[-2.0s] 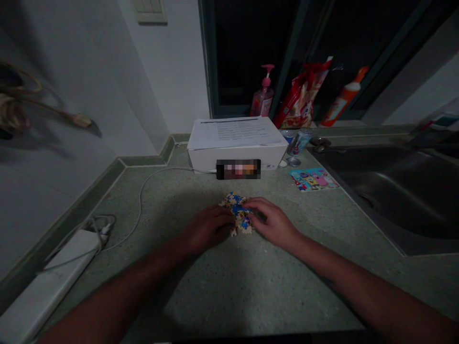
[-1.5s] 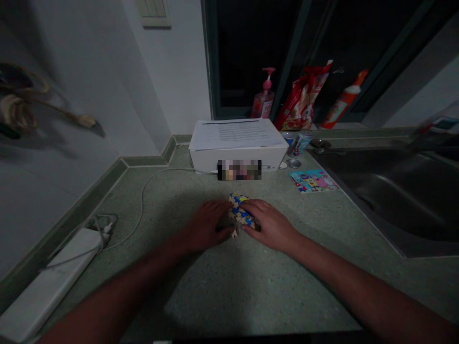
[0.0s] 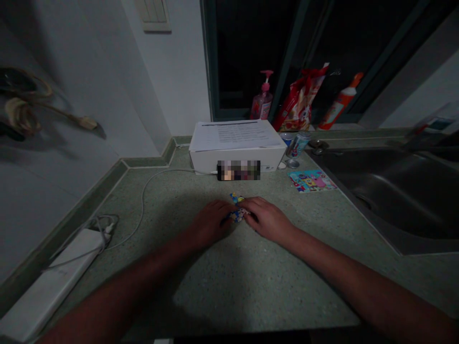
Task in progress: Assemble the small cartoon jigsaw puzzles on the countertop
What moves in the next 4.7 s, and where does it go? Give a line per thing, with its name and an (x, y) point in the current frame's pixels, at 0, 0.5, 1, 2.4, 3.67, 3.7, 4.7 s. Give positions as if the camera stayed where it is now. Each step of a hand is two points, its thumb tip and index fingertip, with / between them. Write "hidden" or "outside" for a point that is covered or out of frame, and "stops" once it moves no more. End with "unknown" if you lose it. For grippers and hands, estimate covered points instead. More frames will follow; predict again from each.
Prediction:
left hand: (231, 220)/(239, 213) (231, 227)/(241, 216) (233, 223)/(241, 218) (232, 223)/(240, 218) (230, 218)/(238, 217) (230, 218)/(238, 216) (219, 229)/(232, 225)
right hand: (247, 214)/(236, 208) (248, 216)/(238, 207) (248, 216)/(240, 204) (248, 214)/(237, 208) (250, 221)/(240, 222) (250, 221)/(240, 222) (239, 221)/(230, 220)

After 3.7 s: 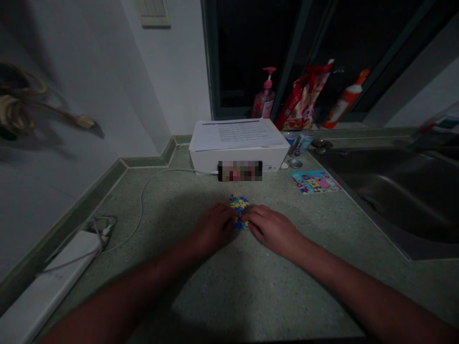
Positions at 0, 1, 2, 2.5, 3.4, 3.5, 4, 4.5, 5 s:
left hand: (231, 219)/(239, 218) (220, 232)/(233, 228) (205, 224)/(219, 214) (223, 218)/(232, 214) (231, 229)/(240, 221) (235, 241)/(244, 221) (238, 230)/(246, 225) (237, 235)/(246, 216) (236, 225)/(243, 212)
right hand: (252, 223)/(241, 224) (241, 223)/(231, 222) (258, 223)/(250, 222) (257, 213)/(252, 205) (274, 235)/(262, 222) (277, 238)/(263, 223) (252, 224)/(248, 226) (243, 228)/(235, 210) (245, 217)/(238, 219)

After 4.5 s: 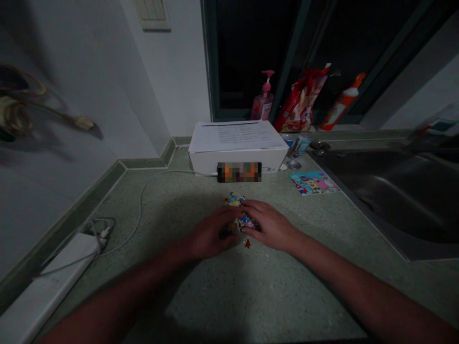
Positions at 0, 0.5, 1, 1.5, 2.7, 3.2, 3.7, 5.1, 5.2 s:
pile of jigsaw puzzle pieces: (240, 214) (237, 209) (236, 211) (236, 211) (237, 211) (236, 206) (245, 211) (237, 203) (237, 204)
left hand: (237, 236)/(246, 217) (235, 226)/(243, 212) (228, 213)/(237, 209) (228, 214)/(239, 208) (231, 236)/(236, 211) (226, 214)/(235, 210) (240, 242)/(248, 228) (233, 223)/(240, 223) (232, 219)/(237, 214)
right hand: (243, 229)/(235, 211) (245, 218)/(237, 220) (241, 220)/(233, 209) (244, 212)/(234, 208) (241, 220)/(238, 200) (242, 215)/(233, 213) (261, 219)/(253, 208) (253, 217)/(248, 217) (252, 217)/(247, 215)

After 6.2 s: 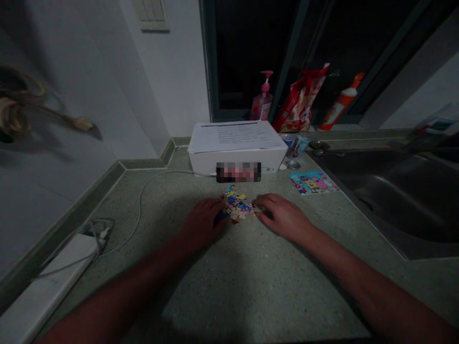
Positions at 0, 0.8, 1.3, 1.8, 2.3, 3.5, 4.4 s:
left hand: (224, 216)/(227, 205) (219, 216)/(227, 210) (225, 211)/(234, 203) (227, 215)/(237, 209) (227, 213)/(237, 203) stops
right hand: (259, 212)/(251, 207) (245, 220)/(238, 214) (242, 216)/(236, 204) (242, 216)/(235, 208) (246, 211)/(235, 207) stops

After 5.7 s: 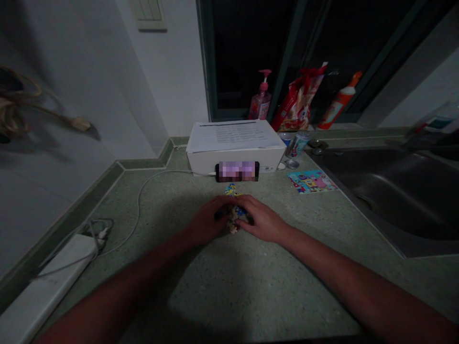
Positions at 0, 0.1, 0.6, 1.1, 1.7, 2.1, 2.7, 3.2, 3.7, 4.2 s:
pile of jigsaw puzzle pieces: (234, 212) (234, 213) (235, 212) (233, 211) (234, 209) (239, 210) (237, 207) (236, 204) (232, 206) (235, 203)
left hand: (225, 214)/(242, 202) (227, 215)/(243, 201) (231, 222)/(236, 203) (231, 228)/(239, 208) (220, 216)/(227, 207) (211, 216)/(225, 214) (219, 212)/(230, 210) (228, 216)/(234, 219) (237, 235)/(240, 239) (233, 220)/(240, 208)
right hand: (238, 220)/(227, 203) (239, 219)/(227, 203) (233, 227)/(227, 207) (242, 214)/(232, 212) (248, 207)/(241, 203) (266, 219)/(259, 207) (254, 210)/(249, 207) (242, 218)/(237, 213) (244, 213)/(240, 215) (246, 208)/(239, 208)

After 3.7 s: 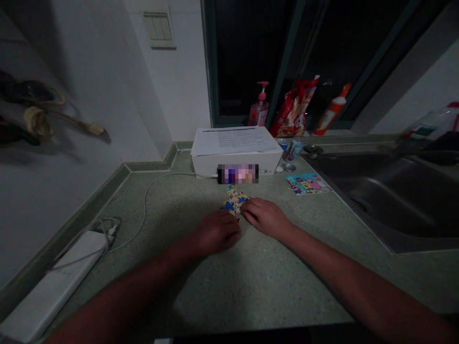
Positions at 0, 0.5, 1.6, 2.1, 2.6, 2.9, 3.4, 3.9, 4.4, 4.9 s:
pile of jigsaw puzzle pieces: (235, 202) (237, 199) (235, 191) stops
blue jigsaw piece: hidden hidden (236, 223) (230, 214) (238, 227) (240, 234) (239, 236) (239, 238) stops
left hand: (238, 232)/(241, 237) (234, 218)/(240, 207) (231, 228)/(241, 221) (228, 218)/(231, 211) (234, 230)/(238, 232) (237, 238)/(240, 241) (235, 245)/(242, 250) (236, 244)/(242, 248) (229, 222)/(237, 212) (230, 219)/(235, 217)
right hand: (245, 212)/(240, 215) (246, 207)/(240, 207) (237, 224)/(237, 216) (250, 207)/(245, 205) (246, 208)/(240, 205) (241, 211)/(236, 206) (240, 211)/(236, 207) (239, 207)/(237, 209) (239, 214)/(236, 215) (237, 215)/(235, 217)

